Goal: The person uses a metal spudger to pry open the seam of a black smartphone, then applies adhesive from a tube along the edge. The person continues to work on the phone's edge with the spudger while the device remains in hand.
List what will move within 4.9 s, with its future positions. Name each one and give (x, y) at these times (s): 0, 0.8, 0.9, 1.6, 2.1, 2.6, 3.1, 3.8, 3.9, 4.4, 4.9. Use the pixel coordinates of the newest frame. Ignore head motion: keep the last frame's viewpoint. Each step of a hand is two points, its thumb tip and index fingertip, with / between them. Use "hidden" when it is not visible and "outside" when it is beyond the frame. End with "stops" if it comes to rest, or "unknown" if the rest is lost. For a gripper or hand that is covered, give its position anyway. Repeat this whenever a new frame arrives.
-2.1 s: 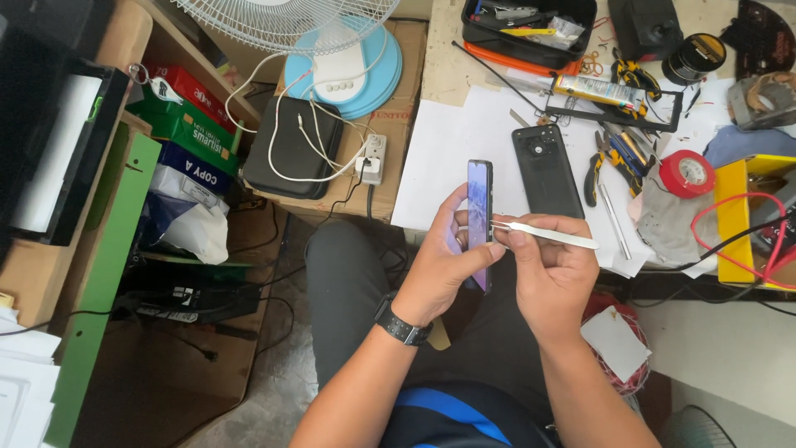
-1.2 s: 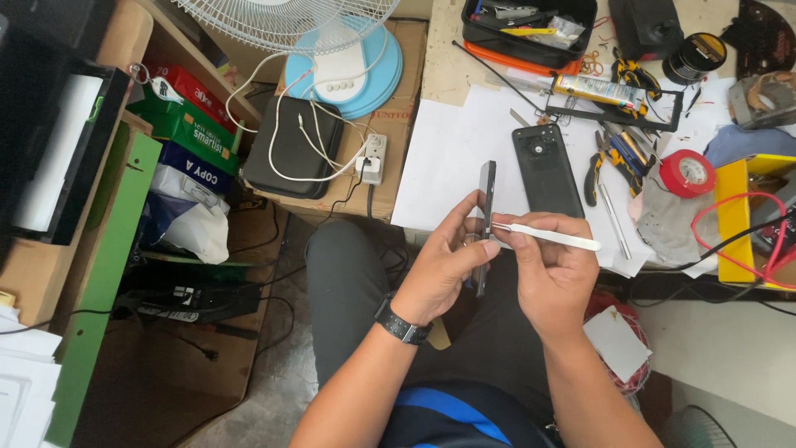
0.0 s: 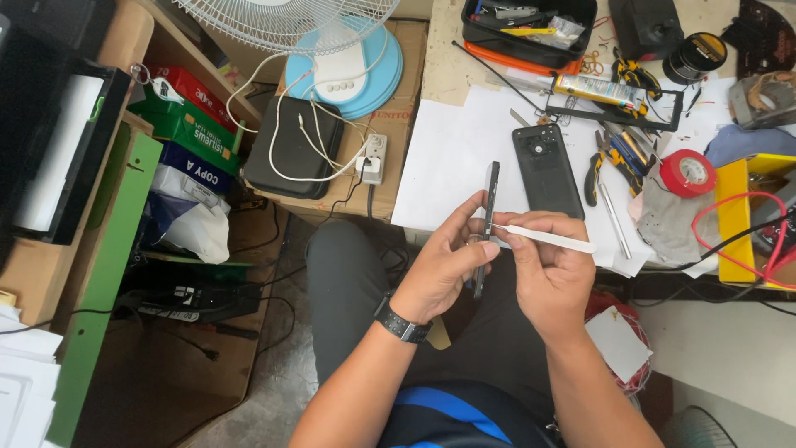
black smartphone: (488, 228) (486, 228) (486, 228) (483, 232) (482, 233) (484, 227) (484, 231) (472, 227) (473, 228) (482, 231) (482, 229)
metal tweezers (spudger): (545, 236) (543, 236) (543, 236) (545, 238) (547, 249) (565, 246) (533, 237) (556, 215) (556, 215) (533, 230) (534, 238)
left hand: (498, 248)/(480, 199) (497, 251)/(479, 201) (497, 250)/(479, 203) (493, 257)/(488, 201) (488, 267)/(490, 195) (492, 266)/(478, 185) (490, 260)/(486, 198) (478, 253)/(485, 200) (480, 252)/(486, 200) (492, 258)/(481, 196) (492, 255)/(473, 196)
right hand: (516, 230)/(525, 224) (513, 230)/(525, 225) (513, 230)/(524, 225) (516, 233)/(526, 229) (514, 245)/(522, 241) (541, 242)/(534, 241) (494, 238)/(490, 238) (568, 197)/(524, 199) (568, 198)/(523, 200) (503, 227)/(498, 224) (504, 233)/(497, 232)

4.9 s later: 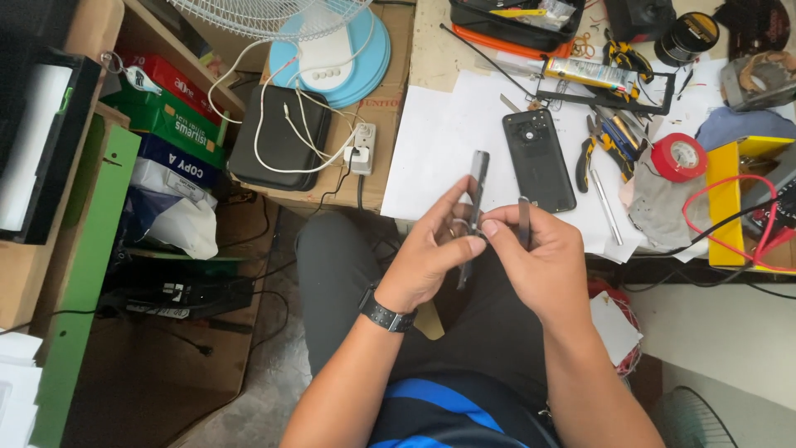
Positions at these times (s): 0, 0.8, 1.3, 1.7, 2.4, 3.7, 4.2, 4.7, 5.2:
metal tweezers (spudger): (525, 225) (508, 239) (537, 214) (542, 207) (530, 209) stops
left hand: (482, 244)/(464, 184) (459, 229)/(475, 195) (471, 235)/(457, 183) (478, 235)/(441, 171) (482, 239)/(439, 170) stops
right hand: (494, 221)/(488, 220) (530, 222)/(515, 211) (542, 227)/(525, 203) (520, 212)/(522, 201) (510, 209)/(516, 201) stops

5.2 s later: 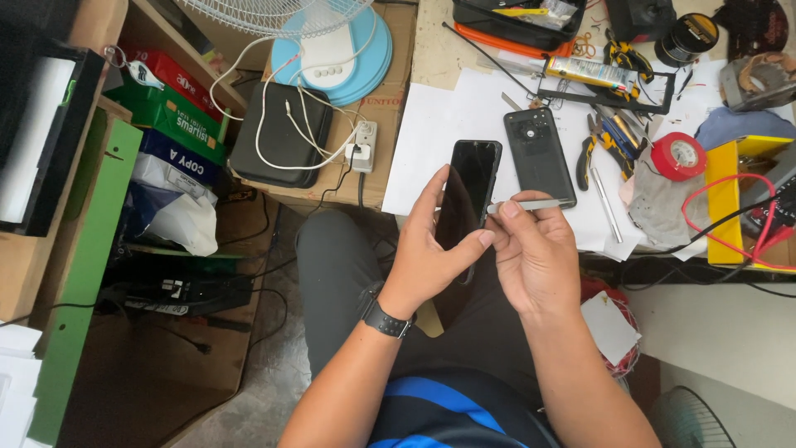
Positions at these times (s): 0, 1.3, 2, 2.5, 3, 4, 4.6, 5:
metal tweezers (spudger): (529, 205) (522, 206) (522, 220) (525, 216) stops
left hand: (487, 234)/(443, 167) (473, 227)/(470, 182) (460, 247)/(475, 181) (477, 244)/(464, 169) stops
right hand: (509, 205)/(517, 197) (505, 204)/(507, 198) (494, 223)/(504, 212) (498, 220)/(508, 212) stops

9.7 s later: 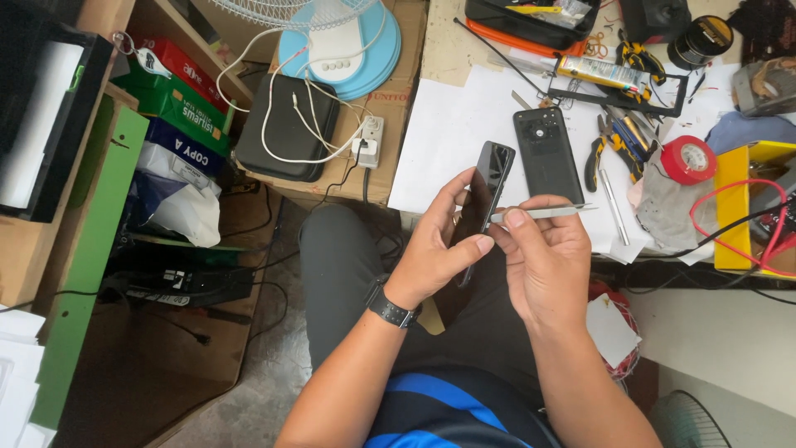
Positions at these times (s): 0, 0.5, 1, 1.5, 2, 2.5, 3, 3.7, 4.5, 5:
black smartphone: (479, 210) (479, 211) (479, 211) (477, 209) (479, 210) (479, 210) (479, 212) (474, 216) (460, 194) (470, 204)
metal tweezers (spudger): (542, 213) (543, 212) (542, 212) (542, 212) (542, 213) (542, 211) (544, 211) (536, 216) (508, 180) (496, 165)
yellow adhesive tube: (604, 73) (604, 73) (604, 73) (604, 73) (604, 73) (604, 73) (604, 73) (604, 73) (604, 73) (583, 66)
left hand: (488, 241)/(470, 169) (486, 240)/(468, 170) (489, 241)/(468, 170) (491, 241)/(471, 170) (490, 242)/(471, 169) (492, 241)/(471, 170) (488, 239)/(471, 172) (469, 234)/(495, 195) (455, 196)/(477, 175) (483, 213)/(482, 177)
right hand: (513, 214)/(525, 206) (516, 214)/(526, 206) (515, 212)/(526, 205) (513, 210)/(524, 205) (515, 210)/(526, 205) (514, 211)/(525, 204) (520, 211)/(528, 203) (509, 216)/(516, 208) (509, 177)/(522, 168) (612, 82)/(613, 55)

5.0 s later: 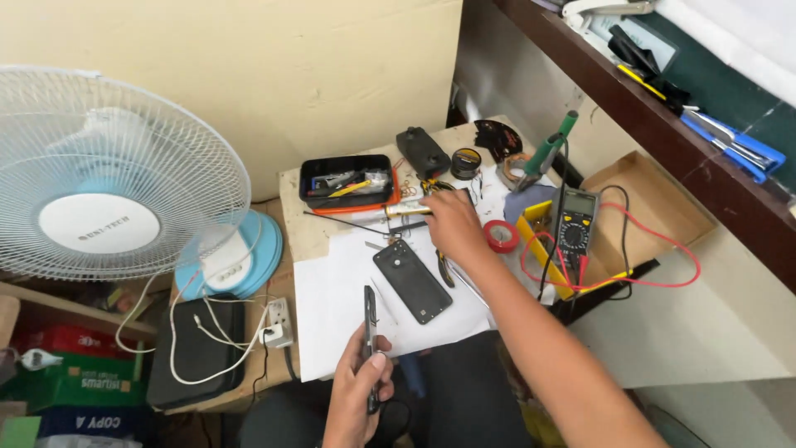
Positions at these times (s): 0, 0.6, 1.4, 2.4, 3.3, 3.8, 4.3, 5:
black smartphone: (371, 348) (325, 356) (303, 394) (330, 382) (310, 375) stops
yellow adhesive tube: (417, 207) (397, 265) (378, 364) (368, 370) (291, 360) stops
left hand: (380, 352)/(373, 321) (333, 372)/(339, 328) (289, 430)/(319, 368) (351, 400)/(343, 362) (355, 391)/(281, 380) (352, 385)/(279, 377) stops
right hand: (430, 217)/(421, 201) (407, 281)/(401, 268) (365, 388)/(370, 362) (363, 384)/(359, 372) (370, 386)/(352, 376) (367, 386)/(350, 374) stops

